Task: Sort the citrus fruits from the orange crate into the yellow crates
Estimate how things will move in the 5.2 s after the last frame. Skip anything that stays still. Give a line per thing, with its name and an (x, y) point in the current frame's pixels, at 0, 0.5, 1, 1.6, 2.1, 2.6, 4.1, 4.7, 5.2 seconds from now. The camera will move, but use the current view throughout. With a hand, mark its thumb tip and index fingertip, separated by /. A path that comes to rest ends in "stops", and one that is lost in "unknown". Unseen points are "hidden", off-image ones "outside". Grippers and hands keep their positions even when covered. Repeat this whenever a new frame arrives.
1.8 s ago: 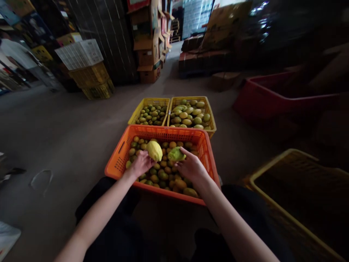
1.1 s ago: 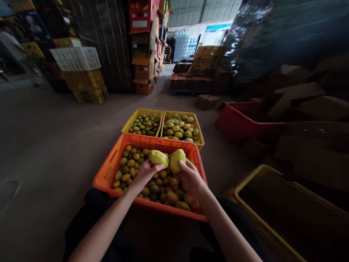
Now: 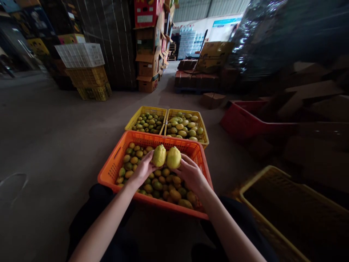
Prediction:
bumpy yellow lemon: (159, 156) (157, 159) (155, 158) (153, 160) (151, 164) (151, 165) (157, 153) (155, 154) (152, 157)
large green-yellow lemon: (173, 158) (171, 162) (172, 162) (181, 169) (178, 170) (177, 172) (177, 159) (177, 160) (182, 167)
left hand: (155, 151)/(158, 150) (160, 156)/(159, 154) (152, 151)/(156, 152) (149, 150)/(156, 150) (148, 153)/(154, 154) (149, 156)/(152, 154) (158, 155)/(155, 149) (149, 152)/(155, 147) (148, 149)/(157, 151)
right hand: (180, 160)/(177, 154) (172, 164)/(169, 159) (178, 161)/(174, 159) (181, 156)/(178, 160) (180, 158)/(174, 161) (177, 162)/(173, 163) (175, 163)/(176, 154) (183, 161)/(180, 156) (183, 157)/(180, 157)

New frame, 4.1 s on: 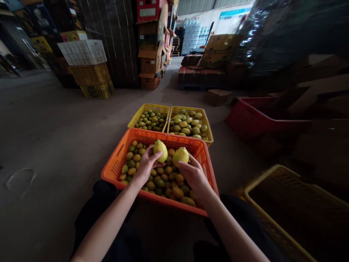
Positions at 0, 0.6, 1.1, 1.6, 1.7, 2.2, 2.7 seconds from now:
bumpy yellow lemon: (160, 151) (157, 152) (155, 155) (155, 157) stops
large green-yellow lemon: (181, 157) (181, 158) (186, 165) (184, 167) (184, 167) (185, 166) (183, 162)
left hand: (161, 152)/(158, 147) (151, 150)/(158, 145) stops
right hand: (178, 161)/(180, 152) (186, 158)/(184, 154) (187, 154)/(184, 155) unknown

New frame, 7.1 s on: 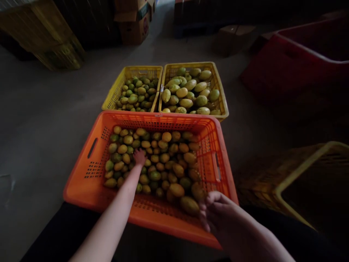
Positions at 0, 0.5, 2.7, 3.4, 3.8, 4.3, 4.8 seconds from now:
small round green lemon: hidden hidden hidden (114, 192) (129, 228) outside (139, 192)
large pale yellow-green lemon: hidden hidden (174, 205) (188, 225) (168, 247) outside (162, 216)
right hand: (203, 202)/(207, 203) (205, 211)/(205, 208) (167, 194)/(173, 184) (199, 202)/(182, 197) (180, 222)/(164, 214) outside (164, 194)/(160, 190)

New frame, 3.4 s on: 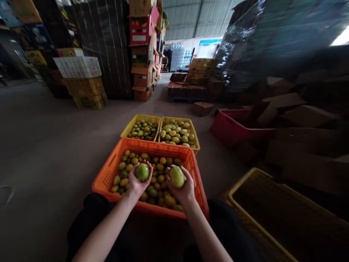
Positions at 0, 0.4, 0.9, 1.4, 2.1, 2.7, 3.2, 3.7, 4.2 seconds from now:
small round green lemon: (142, 172) (155, 173) (157, 176) (154, 174) (152, 171) (144, 171) (137, 171) (137, 171) (144, 175)
large pale yellow-green lemon: (177, 177) (170, 178) (173, 185) (166, 180) (168, 176) (167, 175) (164, 179) stops
left hand: (140, 164)/(143, 161) (151, 162)/(159, 159) (153, 162)/(162, 165) (147, 168)/(152, 164) (149, 164)/(149, 164) (141, 162)/(142, 164) (133, 163)/(138, 167) (133, 163)/(140, 166) (141, 165)/(146, 170)
right hand: (180, 167)/(174, 166) (174, 167)/(169, 166) (172, 181)/(168, 174) (167, 169)/(165, 169) (170, 167)/(170, 167) (169, 167)/(168, 168) (165, 168)/(163, 171) (162, 169)/(160, 173) (162, 170)/(163, 172)

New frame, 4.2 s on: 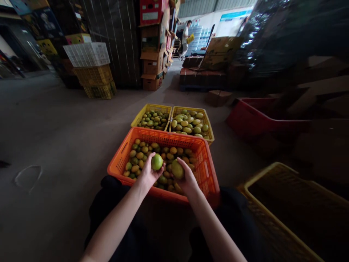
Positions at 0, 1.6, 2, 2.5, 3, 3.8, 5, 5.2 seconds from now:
small round green lemon: (157, 162) (161, 159) (160, 160) (154, 161) (147, 157) (156, 157) (161, 191) (161, 123)
large pale yellow-green lemon: (177, 170) hidden (187, 169) (181, 170) (187, 166) (190, 166) (214, 166) (209, 167)
left hand: (155, 153)/(159, 157) (158, 156)/(161, 153) (156, 153)/(159, 154) (150, 152)/(153, 153) (144, 151)/(153, 148) (151, 152)/(155, 145) (164, 176)/(165, 178) (144, 140)/(149, 141)

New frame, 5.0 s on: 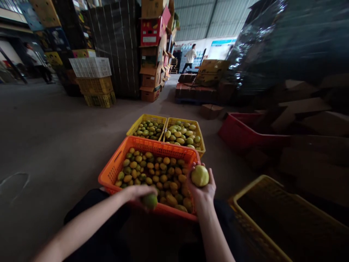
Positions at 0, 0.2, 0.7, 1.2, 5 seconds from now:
small round green lemon: (149, 200) (153, 132) hidden hidden hidden
large pale yellow-green lemon: (200, 175) (195, 176) (174, 192) hidden hidden
left hand: (153, 185)/(154, 187) (136, 148)/(141, 149) (145, 167)/(148, 171) (146, 165)/(149, 168) unknown
right hand: (206, 168)/(204, 164) (200, 169)/(198, 165) (175, 184)/(174, 183) unknown

